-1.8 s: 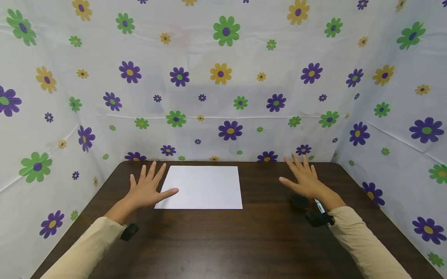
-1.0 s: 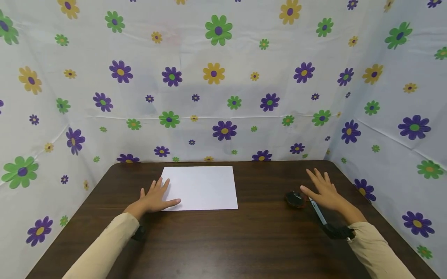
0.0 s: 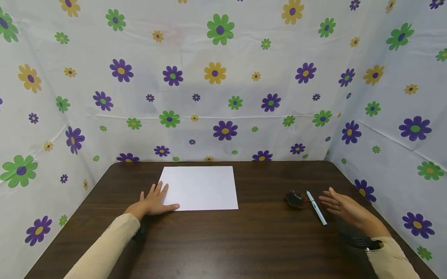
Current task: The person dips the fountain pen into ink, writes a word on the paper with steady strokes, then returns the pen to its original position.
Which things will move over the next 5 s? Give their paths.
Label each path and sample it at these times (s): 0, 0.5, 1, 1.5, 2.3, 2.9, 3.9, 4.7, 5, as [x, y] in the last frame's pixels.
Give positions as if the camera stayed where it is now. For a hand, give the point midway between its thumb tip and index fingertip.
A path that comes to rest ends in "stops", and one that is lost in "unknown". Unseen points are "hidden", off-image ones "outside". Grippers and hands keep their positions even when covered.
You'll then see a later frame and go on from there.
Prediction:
light blue fountain pen: [316, 208] [316, 208] [315, 208] [315, 207] [316, 201] [322, 189] [322, 194] [313, 193] [311, 192]
right hand: [329, 192] [319, 203] [315, 205] [315, 204] [317, 192] [317, 188] [310, 195] [302, 199] [300, 199]

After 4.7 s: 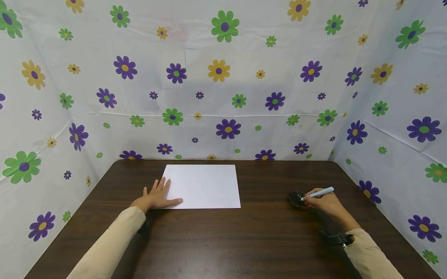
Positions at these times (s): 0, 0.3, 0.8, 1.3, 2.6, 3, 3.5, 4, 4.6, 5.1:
light blue fountain pen: [318, 194] [315, 192] [316, 193] [317, 195] [317, 194] [315, 192] [279, 175] [237, 168] [216, 167] [208, 171]
right hand: [306, 200] [303, 199] [304, 198] [306, 202] [305, 201] [303, 197] [265, 179] [225, 172] [205, 172] [199, 176]

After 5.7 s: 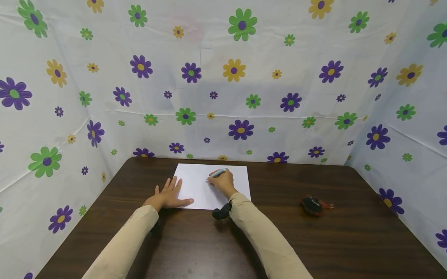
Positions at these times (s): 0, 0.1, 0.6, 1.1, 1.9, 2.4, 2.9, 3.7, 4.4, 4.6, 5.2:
light blue fountain pen: [217, 174] [217, 175] [215, 175] [219, 175] [231, 176] [230, 176] [227, 172] [223, 172] stops
right hand: [208, 179] [208, 180] [208, 179] [211, 180] [223, 180] [223, 180] [218, 175] [215, 175] stops

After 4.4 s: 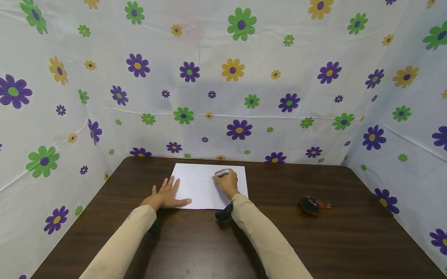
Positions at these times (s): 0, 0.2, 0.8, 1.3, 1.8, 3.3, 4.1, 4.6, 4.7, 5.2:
left hand: [183, 190] [183, 190] [200, 191] unknown
right hand: [213, 177] [213, 177] [213, 177] [213, 177] [212, 181] [209, 183] [213, 182] [214, 183] [214, 183] [216, 186]

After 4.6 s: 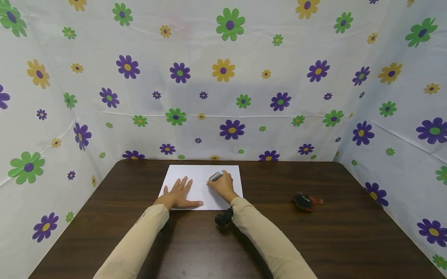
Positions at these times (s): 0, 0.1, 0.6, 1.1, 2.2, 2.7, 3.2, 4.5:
light blue fountain pen: [215, 177] [216, 178] [218, 180] [222, 183] [223, 184] [228, 176] [252, 167] [326, 196]
right hand: [208, 183] [208, 183] [210, 186] [215, 190] [218, 192] [219, 180] [241, 170] [326, 188]

